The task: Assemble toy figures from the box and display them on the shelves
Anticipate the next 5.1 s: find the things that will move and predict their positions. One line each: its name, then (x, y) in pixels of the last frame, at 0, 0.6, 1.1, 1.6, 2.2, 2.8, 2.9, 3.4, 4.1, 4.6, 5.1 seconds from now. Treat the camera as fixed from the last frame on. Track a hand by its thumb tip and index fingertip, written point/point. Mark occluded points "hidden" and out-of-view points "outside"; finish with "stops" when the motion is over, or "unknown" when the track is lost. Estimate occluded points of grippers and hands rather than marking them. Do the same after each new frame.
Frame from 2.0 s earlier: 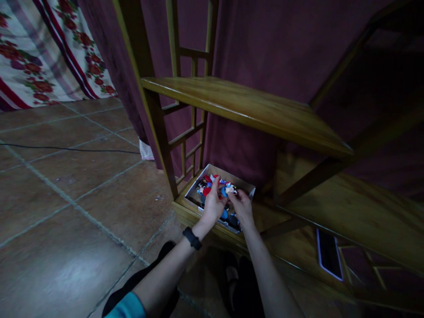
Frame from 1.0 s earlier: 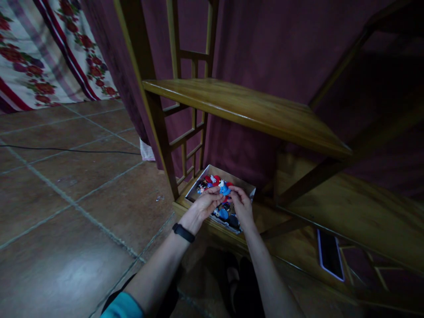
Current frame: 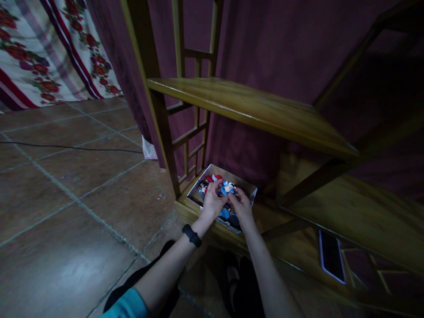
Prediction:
small blue and white toy figure: (227, 189) (226, 194) (226, 194) (226, 194) (231, 191) (232, 192) (232, 192) (234, 193) (235, 194) (235, 196) (235, 199)
left hand: (229, 197)/(225, 181) (223, 191)/(224, 189) (223, 189)/(219, 185) (223, 190)/(220, 185) (234, 197)/(233, 189) (232, 200)/(231, 188) (232, 201)/(231, 188) (229, 201)/(230, 189) (227, 201)/(231, 189) (227, 204)/(232, 192) (228, 208)/(233, 197)
right hand: (230, 193)/(230, 188) (229, 197)/(228, 188) (228, 198)/(227, 188) (227, 199)/(227, 189) (233, 192)/(232, 190) (234, 193)/(234, 189) (234, 194)/(234, 190) (234, 196)/(235, 192) (234, 197)/(236, 194) (235, 200)/(237, 198) (235, 203)/(236, 196)

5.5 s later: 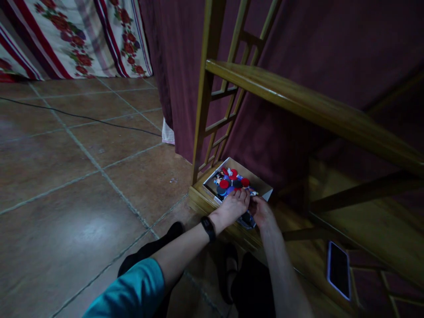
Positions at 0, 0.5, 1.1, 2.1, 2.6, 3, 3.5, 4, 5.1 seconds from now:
small blue and white toy figure: (252, 195) (253, 196) (248, 194) (243, 189) (242, 189) (241, 190) (243, 189) stops
left hand: (244, 202)/(250, 193) (244, 203)/(251, 194) (245, 196)/(244, 195) (242, 187)/(239, 189) (242, 186)/(239, 189) (241, 187)/(238, 189) (243, 187)/(239, 188) (241, 187)/(239, 189) (248, 195)/(245, 186)
right hand: (250, 198)/(251, 191) (250, 199)/(252, 193) (250, 196)/(252, 193) (249, 191)/(248, 189) (249, 189)/(246, 188) (248, 191)/(247, 190) stops

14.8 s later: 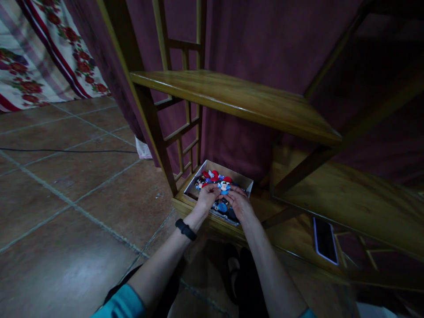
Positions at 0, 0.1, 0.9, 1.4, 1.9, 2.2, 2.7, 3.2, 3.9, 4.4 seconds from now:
small blue and white toy figure: (224, 188) (224, 188) (223, 188) (219, 194) (218, 222) (224, 246) (232, 261) (231, 263) (230, 260) (231, 257)
left hand: (224, 190)/(223, 188) (224, 190)/(223, 188) (222, 187)/(220, 190) (218, 194)/(217, 199) (215, 226)/(213, 222) (223, 250)/(220, 249) (229, 268)/(227, 257) (231, 271)/(228, 253) (229, 271)/(224, 252) (227, 264)/(226, 248)
right hand: (229, 192)/(230, 188) (229, 192)/(230, 188) (230, 189)/(231, 187) (226, 193)/(225, 192) (225, 225)/(225, 221) (232, 250)/(230, 244) (240, 277)/(239, 259) (240, 279)/(239, 259) (234, 273)/(234, 255) (235, 272)/(237, 257)

